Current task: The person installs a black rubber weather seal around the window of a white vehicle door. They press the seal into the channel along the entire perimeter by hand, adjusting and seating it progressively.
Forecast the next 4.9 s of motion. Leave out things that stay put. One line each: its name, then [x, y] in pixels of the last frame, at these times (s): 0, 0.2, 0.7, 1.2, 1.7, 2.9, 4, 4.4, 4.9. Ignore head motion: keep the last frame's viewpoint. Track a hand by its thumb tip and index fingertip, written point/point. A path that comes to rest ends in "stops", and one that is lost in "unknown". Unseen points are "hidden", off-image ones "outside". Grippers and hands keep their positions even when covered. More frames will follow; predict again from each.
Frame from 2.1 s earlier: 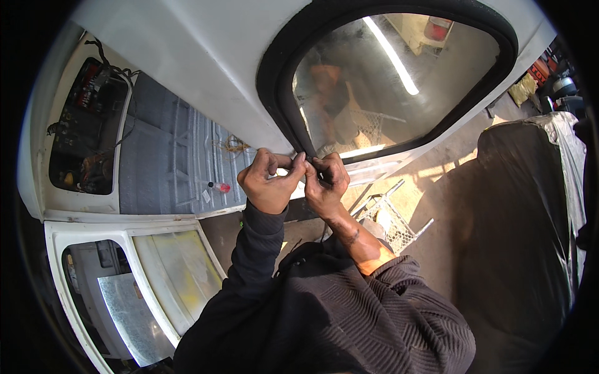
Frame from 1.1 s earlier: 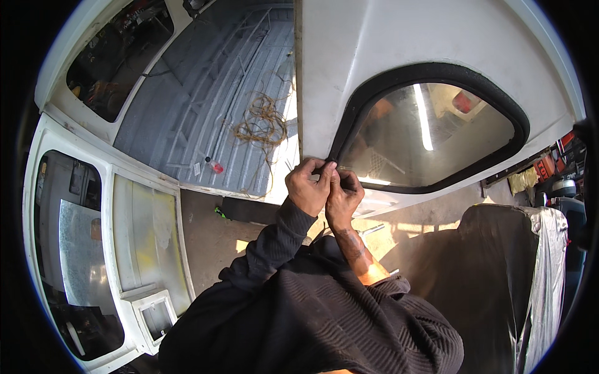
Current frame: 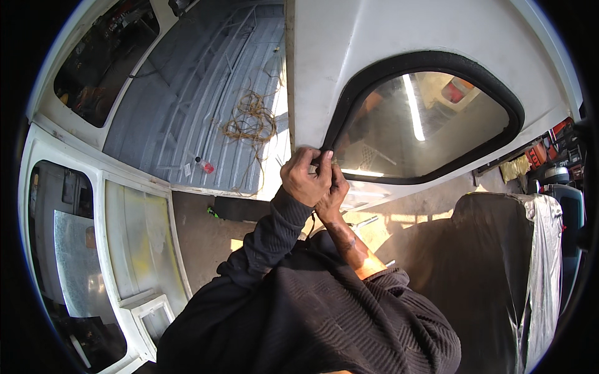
black rubber window seal: [328, 150] [328, 149] [322, 158] [323, 155] [322, 162] [322, 168] [323, 164] stops
left hand: [328, 152]/[319, 157] [328, 152]/[318, 157] [316, 158]/[309, 158] [319, 157]/[311, 160] [319, 164]/[310, 164] [319, 170]/[311, 170] [322, 160]/[312, 167] [324, 156]/[316, 162] [326, 155]/[315, 163]
right hand: [312, 172]/[319, 167] [314, 169]/[319, 168] [322, 162]/[315, 175] [321, 160]/[313, 170] [319, 167]/[314, 179] [320, 175]/[319, 185] [321, 173]/[321, 182] stops

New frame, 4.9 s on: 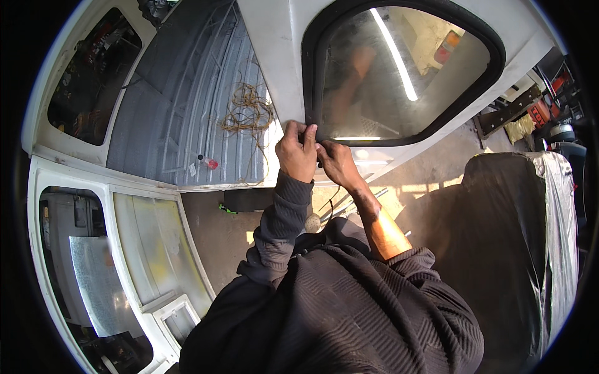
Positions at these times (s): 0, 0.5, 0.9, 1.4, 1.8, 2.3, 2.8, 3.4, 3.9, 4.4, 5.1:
left hand: [316, 125]/[306, 135] [314, 117]/[306, 130] [317, 110]/[311, 126] [309, 143]/[300, 141] [312, 141]/[302, 143] [313, 144]/[301, 145] [313, 145]/[306, 144] [312, 145]/[303, 145] [314, 143]/[305, 144] [313, 144]/[304, 143] [313, 141]/[295, 143]

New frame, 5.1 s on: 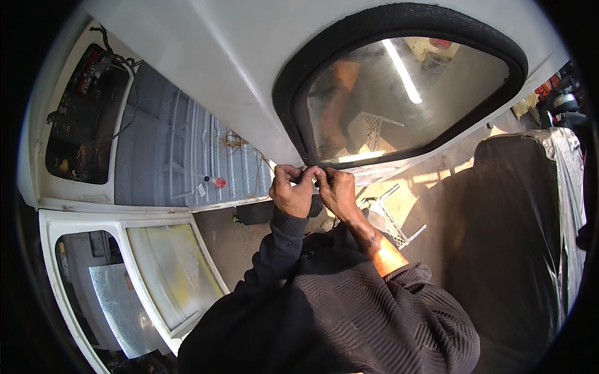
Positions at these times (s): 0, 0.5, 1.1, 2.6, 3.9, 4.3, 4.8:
left hand: [312, 169]/[294, 175] [312, 170]/[296, 174] [310, 169]/[297, 174] [312, 174]/[303, 176] [315, 173]/[310, 176] stops

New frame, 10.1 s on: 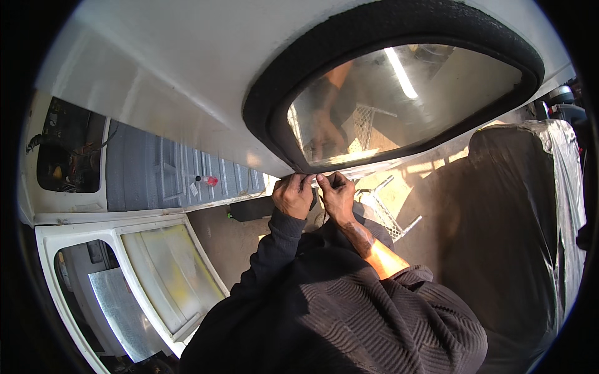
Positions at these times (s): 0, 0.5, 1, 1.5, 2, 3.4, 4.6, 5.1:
left hand: [309, 175]/[305, 174] [307, 170]/[303, 170] [308, 171]/[306, 171] [306, 168]/[303, 174] [301, 167]/[291, 172] [315, 172]/[304, 174] stops
right hand: [317, 175]/[326, 187] [317, 170]/[326, 176] [315, 170]/[326, 178] [313, 172]/[323, 180] [316, 172]/[323, 180] [325, 171]/[336, 173] [328, 169]/[339, 174] [331, 173]/[339, 176]

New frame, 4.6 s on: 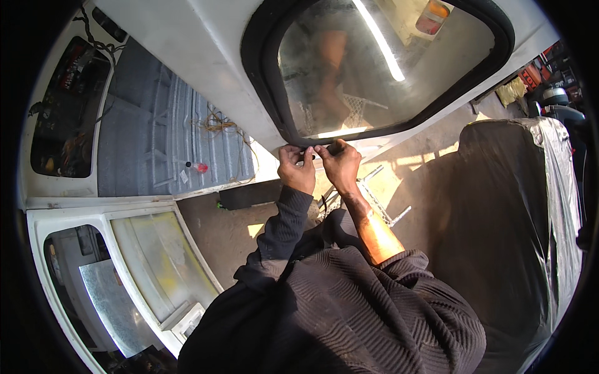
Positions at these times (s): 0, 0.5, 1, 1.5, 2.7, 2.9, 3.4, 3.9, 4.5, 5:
right hand: [318, 147]/[329, 152] [321, 152]/[328, 154] [322, 151]/[331, 157] [320, 151]/[328, 153] [323, 145]/[336, 145] [323, 146]/[333, 148] [320, 147]/[328, 144] [318, 147]/[329, 150] [311, 149]/[314, 145] [312, 148]/[315, 146]

